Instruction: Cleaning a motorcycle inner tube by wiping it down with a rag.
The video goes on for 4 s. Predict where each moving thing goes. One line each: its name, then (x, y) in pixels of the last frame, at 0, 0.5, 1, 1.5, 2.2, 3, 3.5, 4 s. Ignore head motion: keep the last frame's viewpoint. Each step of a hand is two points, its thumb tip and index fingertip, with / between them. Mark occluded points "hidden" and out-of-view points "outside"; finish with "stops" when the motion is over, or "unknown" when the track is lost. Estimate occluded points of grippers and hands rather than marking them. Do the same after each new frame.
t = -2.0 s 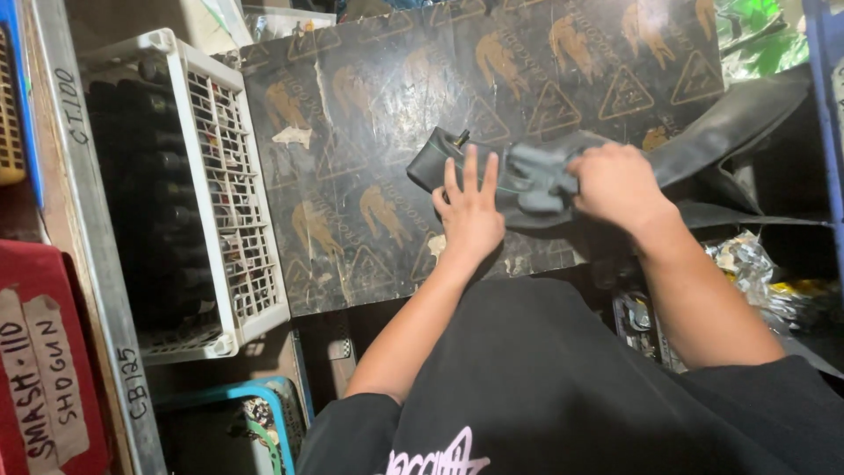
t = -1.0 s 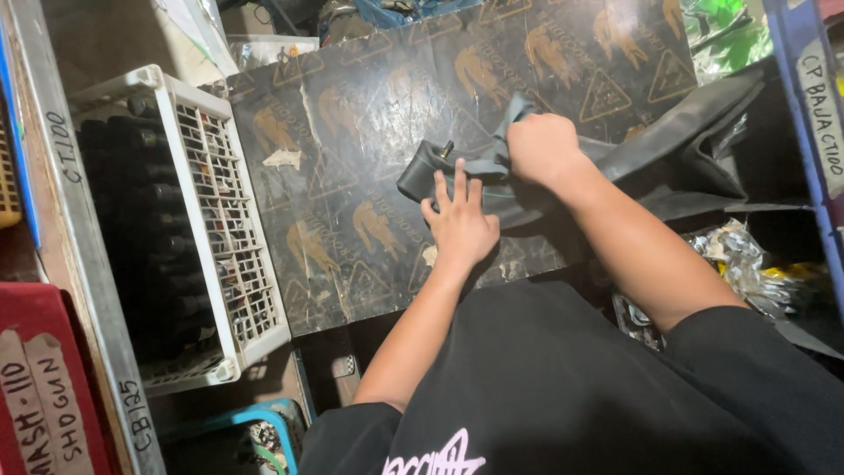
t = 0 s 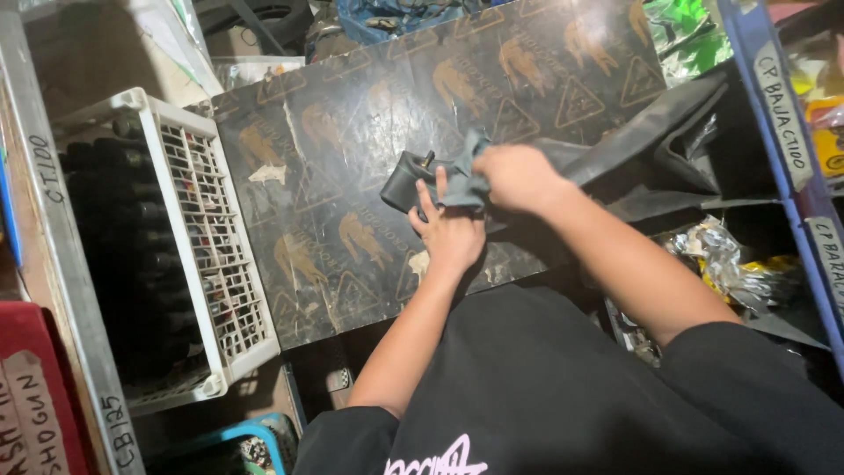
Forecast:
black rubber inner tube: (561, 172) (550, 177) (549, 174) (547, 184) (510, 183) (514, 206) (505, 201) (498, 207)
grey-blue rag: (467, 174) (488, 164) (517, 139) (524, 148) (507, 126) (467, 189) (530, 164) (514, 187)
left hand: (480, 215)/(459, 179) (483, 213)/(458, 176) (485, 215)/(461, 178) (501, 216)/(491, 187) (431, 183)/(423, 179) (464, 193)/(450, 182) (481, 200)/(466, 185) (479, 199)/(467, 184)
right hand: (496, 185)/(487, 176) (526, 163)/(530, 165) (544, 146)/(550, 146) (558, 159)/(557, 148) (513, 140)/(534, 125) (504, 203)/(481, 188) (557, 189)/(545, 159) (545, 196)/(535, 176)

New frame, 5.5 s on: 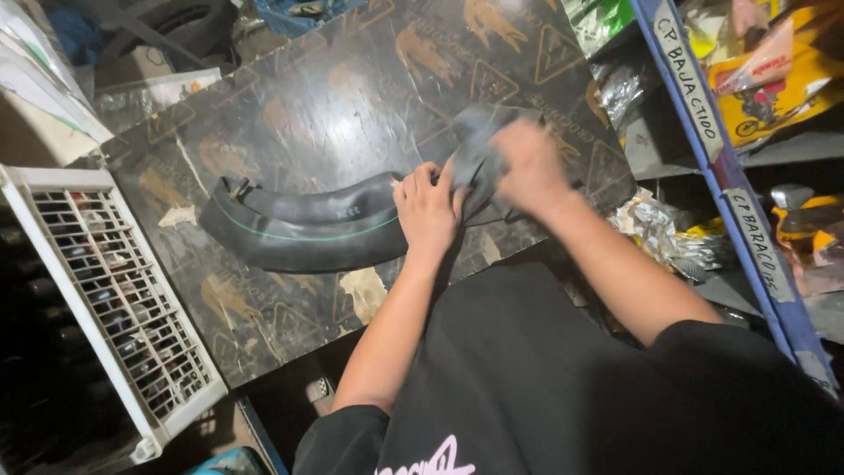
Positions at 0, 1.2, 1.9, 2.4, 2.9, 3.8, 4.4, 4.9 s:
black rubber inner tube: (389, 222) (380, 224) (379, 225) (380, 225) (376, 225) (366, 227) stops
grey-blue rag: (480, 148) (478, 161) (471, 177) (491, 92) (477, 113) (454, 164) (454, 153) (486, 123)
left hand: (467, 190)/(452, 164) (458, 196)/(458, 158) (459, 191)/(455, 169) (461, 189)/(453, 162) (459, 192)/(450, 165) (419, 222)/(393, 191) stops
right hand: (503, 169)/(492, 143) (502, 193)/(495, 176) (494, 206)/(488, 192) (521, 116)/(512, 101) (503, 152)/(491, 127) (479, 206)/(466, 188) (483, 176)/(476, 158) (520, 157)/(509, 126)

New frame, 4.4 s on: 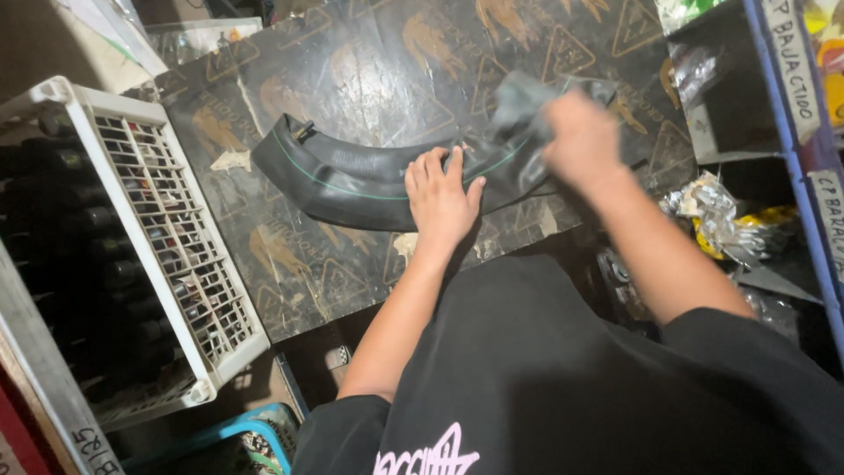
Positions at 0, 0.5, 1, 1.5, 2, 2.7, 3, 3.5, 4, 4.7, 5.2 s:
black rubber inner tube: (422, 185) (423, 186) (429, 181) (458, 185) (468, 186) (434, 183) (424, 183) (425, 179) (410, 186) (397, 189) (398, 190)
grey-blue rag: (525, 112) (559, 83) (579, 81) (560, 110) (598, 80) (537, 113) (545, 125) (519, 124) (484, 128) (421, 107) (417, 129)
left hand: (483, 184)/(458, 152) (485, 183)/(458, 148) (491, 180)/(480, 141) (542, 184)/(539, 157) (602, 190)/(589, 121) (514, 161)/(507, 111) (505, 158)/(495, 107) (501, 162)/(470, 112) (420, 144)/(375, 111) (447, 168)/(393, 124) (453, 170)/(394, 123)
right hand: (553, 139)/(548, 119) (591, 122)/(584, 88) (575, 122)/(594, 96) (581, 159)/(575, 125) (615, 108)/(619, 87) (547, 154)/(550, 124) (550, 143)/(556, 115) (513, 147)/(509, 110) (502, 162)/(474, 141) (426, 151)/(420, 144) (431, 153)/(431, 140)

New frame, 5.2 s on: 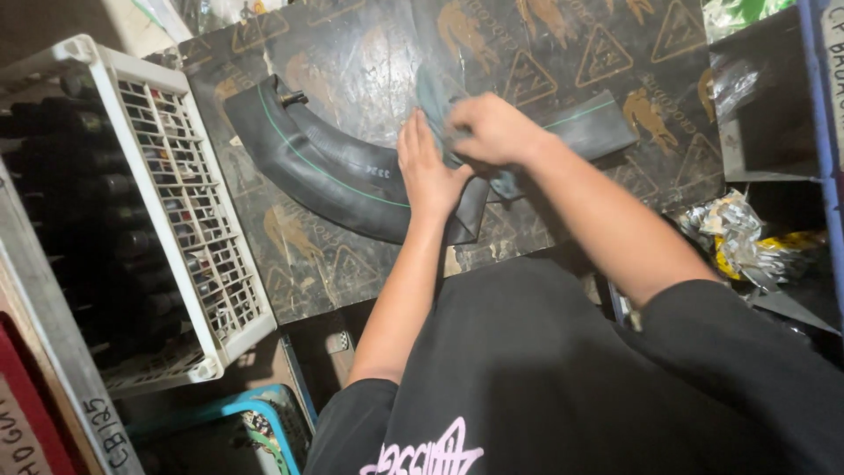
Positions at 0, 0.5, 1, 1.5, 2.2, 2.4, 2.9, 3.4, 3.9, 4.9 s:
black rubber inner tube: (419, 182) (417, 176) (419, 175) (414, 170) (417, 177) (415, 176) (414, 177) (416, 176) (424, 174) (440, 168)
grey-blue rag: (446, 121) (460, 125) (447, 117) (422, 117) (496, 142) (419, 137) (437, 137) (432, 133) (581, 114) (589, 96)
left hand: (476, 166)/(423, 113) (477, 169)/(419, 113) (470, 170)/(415, 128) (462, 174)/(427, 143) (472, 171)/(410, 127) (466, 165)/(412, 128) (463, 164)/(408, 126) (458, 162)/(410, 131) (482, 166)/(421, 113) (532, 167)/(515, 123)
right hand: (458, 147)/(458, 134) (477, 156)/(475, 146) (462, 141)/(462, 123) (443, 135)/(431, 114) (511, 128)/(505, 124) (439, 146)/(434, 137) (458, 153)/(447, 153) (448, 153)/(443, 144) (573, 144)/(579, 129) (597, 109)/(593, 105)

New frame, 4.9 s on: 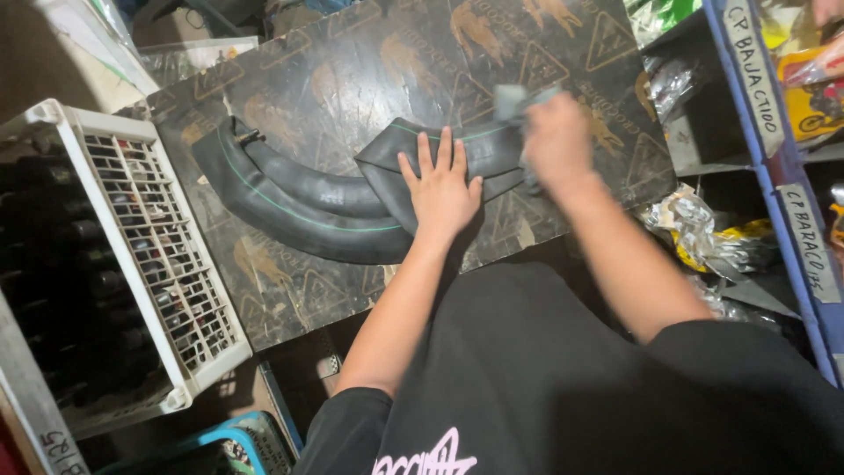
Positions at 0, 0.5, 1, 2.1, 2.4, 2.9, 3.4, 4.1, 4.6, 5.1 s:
grey-blue rag: (525, 112) (506, 132) (490, 139) (509, 120) (497, 134) (501, 111) (510, 81) (481, 81) (470, 104) (446, 111)
left hand: (479, 184)/(459, 145) (478, 184)/(458, 146) (480, 184)/(459, 145) (480, 185)/(459, 142) (483, 170)/(463, 142) (459, 137)/(449, 138) (421, 128)/(407, 141) (435, 149)/(415, 124) (435, 163)/(413, 130) (437, 166)/(417, 131)
right hand: (533, 124)/(530, 120) (502, 163)/(497, 142) (485, 149)/(483, 140) (497, 164)/(493, 136) (512, 175)/(510, 120) (506, 136)/(521, 105) (506, 112)/(523, 77) (488, 105)/(490, 88) (470, 131)/(466, 113) (466, 129)/(463, 117)

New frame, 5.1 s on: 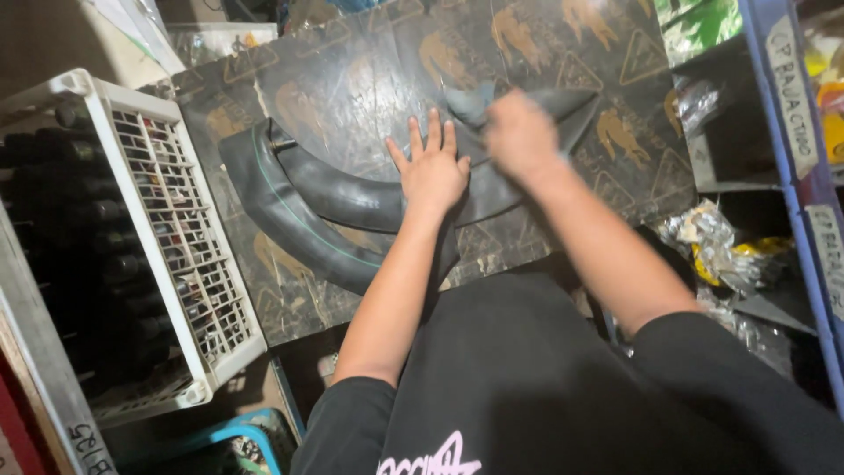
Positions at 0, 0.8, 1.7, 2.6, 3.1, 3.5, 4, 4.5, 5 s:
grey-blue rag: (477, 108) (494, 95) (521, 90) (446, 124) (437, 142) (498, 120) (501, 108) (499, 104) (538, 89)
left hand: (466, 163)/(447, 127) (465, 160)/(443, 124) (467, 160)/(443, 126) (462, 178)/(426, 137) (459, 180)/(425, 142) (467, 185)/(430, 144) (474, 174)/(475, 133) stops
right hand: (497, 128)/(494, 116) (511, 124)/(501, 106) (537, 118)/(543, 94) (464, 138)/(463, 122) (457, 167)/(451, 158) (475, 158)/(498, 143) (517, 132)/(514, 109) (508, 135)/(508, 124) (548, 110)/(551, 101)

